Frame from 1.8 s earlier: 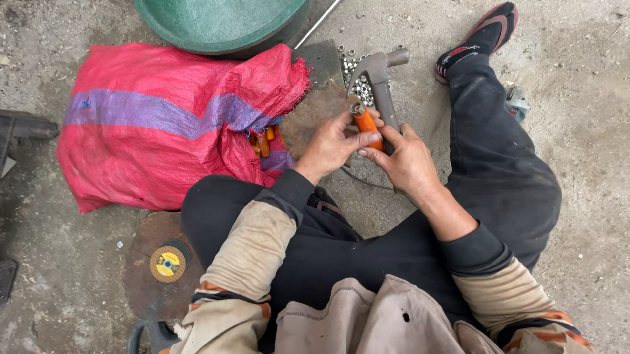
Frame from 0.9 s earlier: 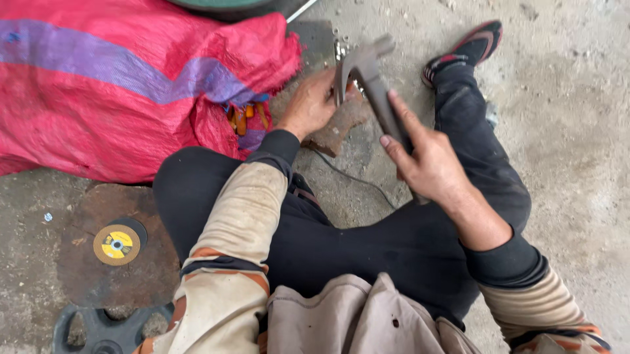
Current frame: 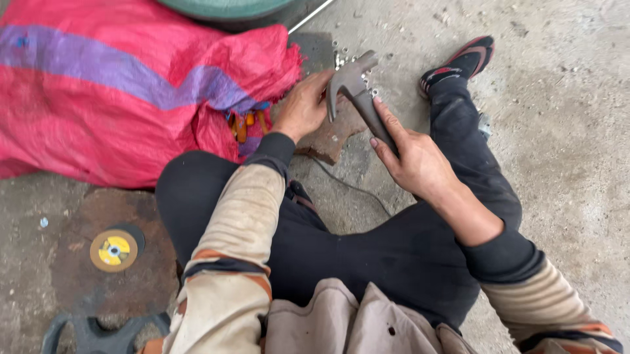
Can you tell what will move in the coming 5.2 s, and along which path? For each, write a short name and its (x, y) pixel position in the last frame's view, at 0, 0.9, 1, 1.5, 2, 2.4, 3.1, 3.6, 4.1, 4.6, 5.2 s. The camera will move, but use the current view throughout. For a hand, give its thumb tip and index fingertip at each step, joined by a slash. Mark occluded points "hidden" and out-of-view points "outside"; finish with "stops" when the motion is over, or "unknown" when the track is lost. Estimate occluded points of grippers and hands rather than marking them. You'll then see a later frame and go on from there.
claw hammer: (372, 116) (370, 112) (390, 107) (477, 94) (467, 121) (468, 132) (458, 124) (444, 137) (519, 107) (474, 94) (413, 76)
orange wooden handle: hidden (337, 86) (329, 76) (360, 55) (350, 99) (361, 77) (342, 90) (334, 57) (369, 47) (325, 35) (325, 79)
left hand: (335, 93)/(334, 67) (341, 91)/(339, 70) (341, 75)/(336, 58) (379, 60)/(365, 47) (383, 65)/(374, 52) (394, 94)/(377, 79) (360, 101)/(343, 89) (348, 78)/(339, 42) (370, 72)/(362, 42) (355, 41)/(340, 28) (345, 81)/(340, 78)
right hand: (373, 144)/(378, 92) (365, 138)/(376, 85) (387, 135)/(410, 83) (456, 142)/(496, 74) (459, 145)/(490, 87) (464, 166)/(495, 103) (439, 187)/(448, 125) (440, 165)/(461, 111) (497, 148)/(534, 88) (459, 126)/(461, 106) (410, 104)/(422, 94)

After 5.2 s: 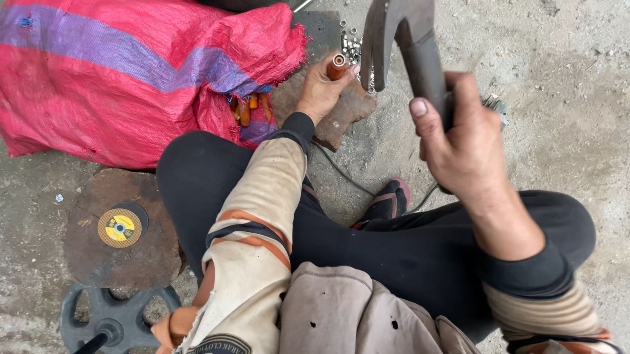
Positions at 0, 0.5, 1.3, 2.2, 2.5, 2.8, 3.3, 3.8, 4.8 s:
claw hammer: (426, 74) (377, 58) (498, 90) (551, 143) (526, 157) (483, 165) (409, 127) (373, 137) (377, 150)
orange wooden handle: (336, 71) (344, 68) (338, 72) outside outside hidden hidden hidden hidden
red woven sack with purple stripe: (138, 69) (138, 69) (138, 69) (138, 69) (138, 69) (112, 76) (149, 70) (148, 77) (196, 88)
left hand: (356, 73)/(351, 69) (360, 68)/(359, 54) (362, 45)/outside outside (234, 100)/(230, 103) (267, 148)/(259, 137) (257, 113)/(249, 103) (225, 81)/(212, 61) (266, 118)/(257, 115)
right hand: (421, 106)/(435, 94) (393, 95)/(415, 83) (443, 80)/(442, 93) (482, 102)/(470, 118) (481, 124)/(470, 138) (463, 134)/(456, 149) (403, 127)/(412, 137) (371, 148)/(383, 144) (363, 96)/(366, 84)

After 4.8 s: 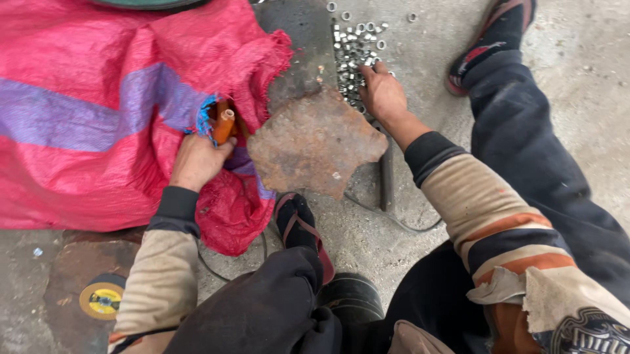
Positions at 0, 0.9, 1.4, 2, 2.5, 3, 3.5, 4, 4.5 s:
claw hammer: (386, 169) (386, 169) (386, 169) (399, 164) (446, 130) (419, 165) (426, 164) (449, 176) (457, 183)
orange wooden handle: (222, 130) (303, 178) (335, 193) (334, 135) (352, 131) (355, 133) (357, 132) (364, 128) (362, 125)
small metal ferrule ring: hidden (341, 150) (376, 184) (348, 127) (372, 125) (375, 124) (378, 123) (382, 122) (383, 117)
left hand: (235, 139)/(223, 133) (320, 192)/(302, 167) (346, 211)/(331, 185) (364, 145)/(346, 134) (373, 136)/(364, 129) (387, 144)/(375, 125) (390, 137)/(374, 126) (389, 137)/(369, 129) (385, 133)/(371, 127)
right hand: (362, 88)/(364, 71) (356, 163)/(349, 138) (384, 188)/(376, 172) (392, 145)/(411, 138) (441, 127)/(441, 134) (422, 189)/(450, 180) (431, 194)/(454, 199) (456, 217)/(483, 214) (452, 210)/(479, 174)

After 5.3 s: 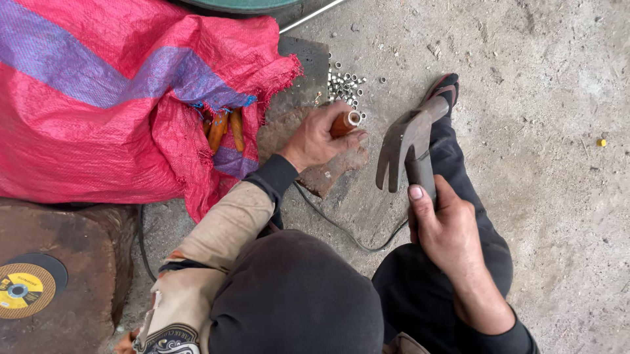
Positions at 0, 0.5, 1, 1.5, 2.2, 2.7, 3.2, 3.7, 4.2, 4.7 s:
claw hammer: (418, 172) (385, 159) (395, 153) (408, 164) (383, 162) (488, 161) (418, 152) (474, 168) (447, 166) (399, 170)
orange wooden handle: (342, 125) (341, 129) (338, 127) (335, 109) (334, 120) (356, 113) (354, 115) (316, 104) outside hidden
small metal ferrule ring: (353, 118) (350, 110) (347, 101) (344, 92) (340, 110) (366, 109) (365, 111) (325, 50) hidden hidden
left hand: (363, 141)/(354, 124) (361, 136)/(360, 117) (360, 141)/(351, 124) (355, 117)/(340, 91) (362, 121)/(343, 106) (378, 119)/(362, 117) (376, 127)/(368, 114) (332, 103)/(320, 99) outside (194, 108)/(190, 100)
right hand: (414, 189)/(416, 201) (383, 173)/(404, 180) (392, 176)/(410, 186) (398, 166)/(391, 176) (371, 160)/(375, 162) (461, 187)/(463, 190) (404, 175)/(422, 180) (414, 170)/(411, 187) (380, 167)/(378, 171) (366, 180)/(369, 192)

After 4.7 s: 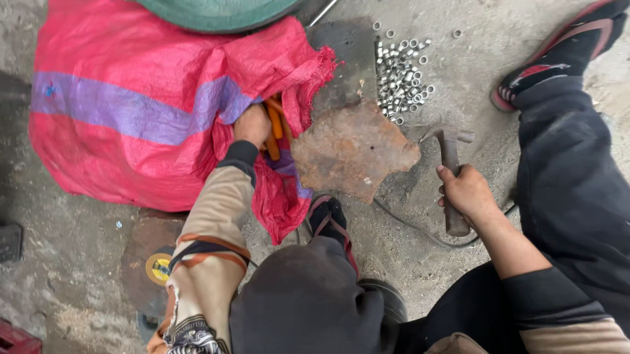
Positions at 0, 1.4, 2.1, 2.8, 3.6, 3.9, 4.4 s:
claw hammer: (452, 175) (411, 192) (411, 192) (422, 177) (536, 166) (501, 167) (498, 177)
orange wooden handle: (270, 143) (317, 112) (360, 161) (382, 142) (415, 124) (414, 128) (408, 124)
small metal ferrule ring: hidden (442, 82) (414, 158) (390, 139) (431, 120) (430, 123) (422, 119)
left hand: (264, 115)/(261, 109) (337, 117)/(322, 100) (393, 178)/(387, 150) (415, 143)/(399, 136) (438, 134)/(424, 124) (440, 130)/(420, 122) (436, 132)/(419, 121)
right hand: (439, 167)/(448, 178) (426, 86)/(433, 77) (412, 168)/(416, 146) (413, 181)/(435, 179) (500, 196)/(519, 192) (490, 195)/(515, 199) (474, 200)/(504, 203)

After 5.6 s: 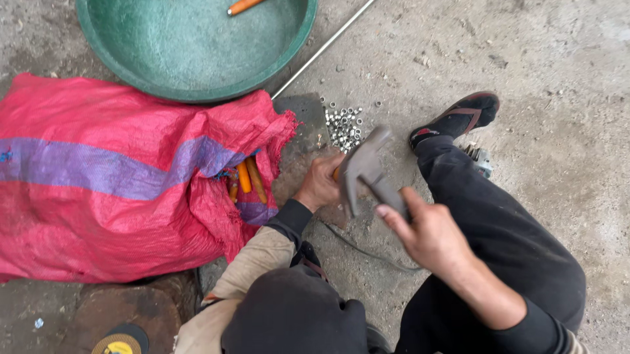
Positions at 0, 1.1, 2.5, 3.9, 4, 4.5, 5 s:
claw hammer: (384, 192) (394, 182) (469, 205) (377, 169) (371, 169) (422, 170) (406, 166)
orange wooden handle: (338, 174) (340, 168) (317, 154) hidden hidden (337, 167) (329, 130)
small metal ferrule ring: hidden (345, 164) (337, 99) hidden hidden (335, 118) (330, 121)
left hand: (359, 187)/(354, 164) (362, 175)/(352, 162) (344, 135)/(335, 116) (340, 155)/(336, 143) (338, 160)/(334, 140) (347, 144)/(337, 136) (349, 134)/(344, 126)
right hand: (380, 211)/(400, 213) (385, 205)/(406, 205) (452, 201)/(447, 213) (370, 188)/(396, 190) (364, 189)/(391, 191) (418, 156)/(408, 179) (397, 172)/(403, 184)

